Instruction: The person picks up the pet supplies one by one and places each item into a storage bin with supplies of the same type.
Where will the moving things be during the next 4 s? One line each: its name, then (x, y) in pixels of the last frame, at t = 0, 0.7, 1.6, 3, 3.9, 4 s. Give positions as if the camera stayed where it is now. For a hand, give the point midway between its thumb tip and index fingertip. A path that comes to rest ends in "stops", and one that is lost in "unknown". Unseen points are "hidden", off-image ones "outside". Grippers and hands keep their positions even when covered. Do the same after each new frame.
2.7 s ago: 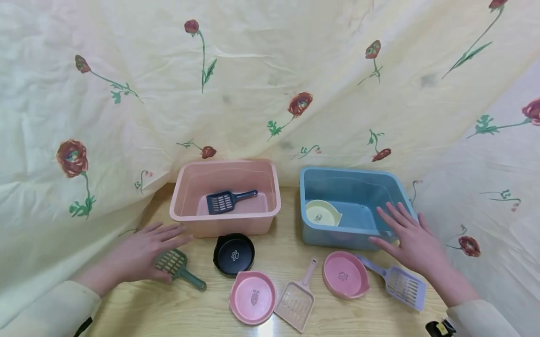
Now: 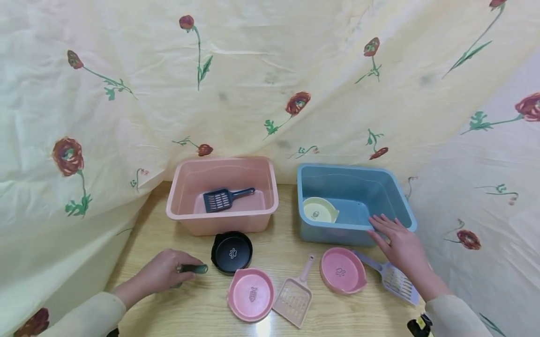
green litter scoop: (181, 271) (196, 237) (236, 178) (225, 192) (232, 209) (232, 209)
left hand: (209, 272) (222, 229) (243, 155) (236, 175) (225, 195) (222, 199)

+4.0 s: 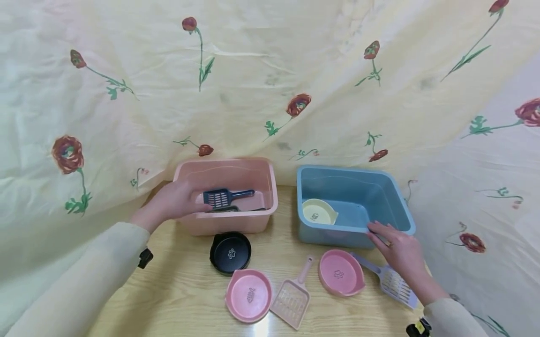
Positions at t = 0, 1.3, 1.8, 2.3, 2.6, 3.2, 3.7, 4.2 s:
left hand: (222, 198) (203, 216) stops
right hand: (377, 232) (378, 233) (374, 231) (342, 233) (324, 244) (310, 264) (309, 274) (307, 279)

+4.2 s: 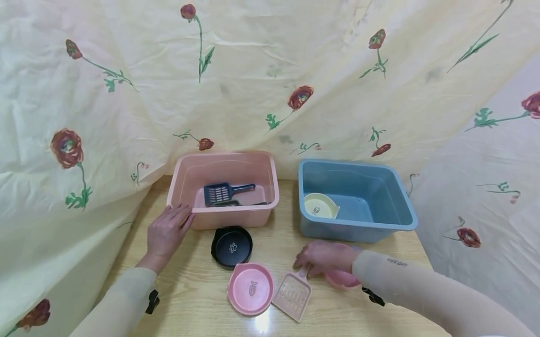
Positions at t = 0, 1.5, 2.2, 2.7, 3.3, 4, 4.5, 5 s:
pale pink litter scoop: (294, 288) (280, 282) (266, 200) (260, 167) (243, 156) (226, 173) (211, 200) (211, 200)
right hand: (309, 274) (301, 268) (286, 212) (270, 181) (255, 171) (246, 176) (255, 182) (313, 219)

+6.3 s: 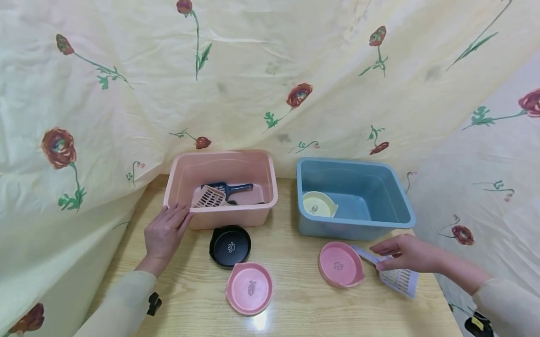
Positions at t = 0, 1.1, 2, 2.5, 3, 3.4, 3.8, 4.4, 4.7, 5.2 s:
lavender litter scoop: (391, 271) (390, 272) (396, 274) (396, 271) (400, 268) (394, 269) (385, 265) (337, 261) (309, 243) (278, 210)
right hand: (382, 260) (377, 257) (383, 266) (385, 279) (384, 287) (385, 285) (378, 276) (331, 256) (309, 233) (285, 194)

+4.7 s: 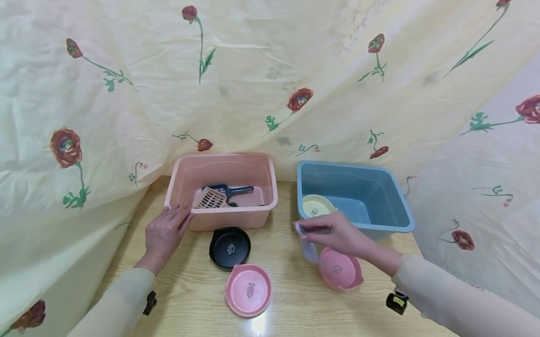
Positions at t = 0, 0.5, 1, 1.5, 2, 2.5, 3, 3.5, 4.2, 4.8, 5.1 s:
lavender litter scoop: (308, 244) (278, 212) (259, 188) (242, 173) (245, 183) (242, 198) stops
right hand: (308, 235) (285, 195) (267, 164) (248, 149) (246, 165) (255, 166) (291, 181) (333, 197) (370, 225) (374, 251) (374, 253)

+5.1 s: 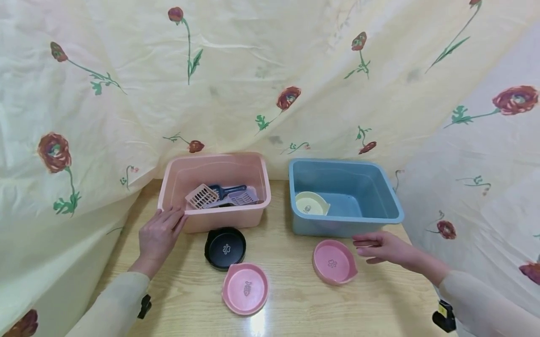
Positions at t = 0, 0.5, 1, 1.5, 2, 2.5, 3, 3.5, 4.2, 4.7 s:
pink pet bowl with paw print: (334, 261) (334, 261) (334, 261) (327, 267) (326, 269) (324, 269) (322, 271) (318, 280) (322, 262) (335, 215)
right hand: (365, 246) (358, 245) (349, 249) (338, 253) (336, 255) (339, 255) (338, 256) (330, 259) (330, 238) (342, 195)

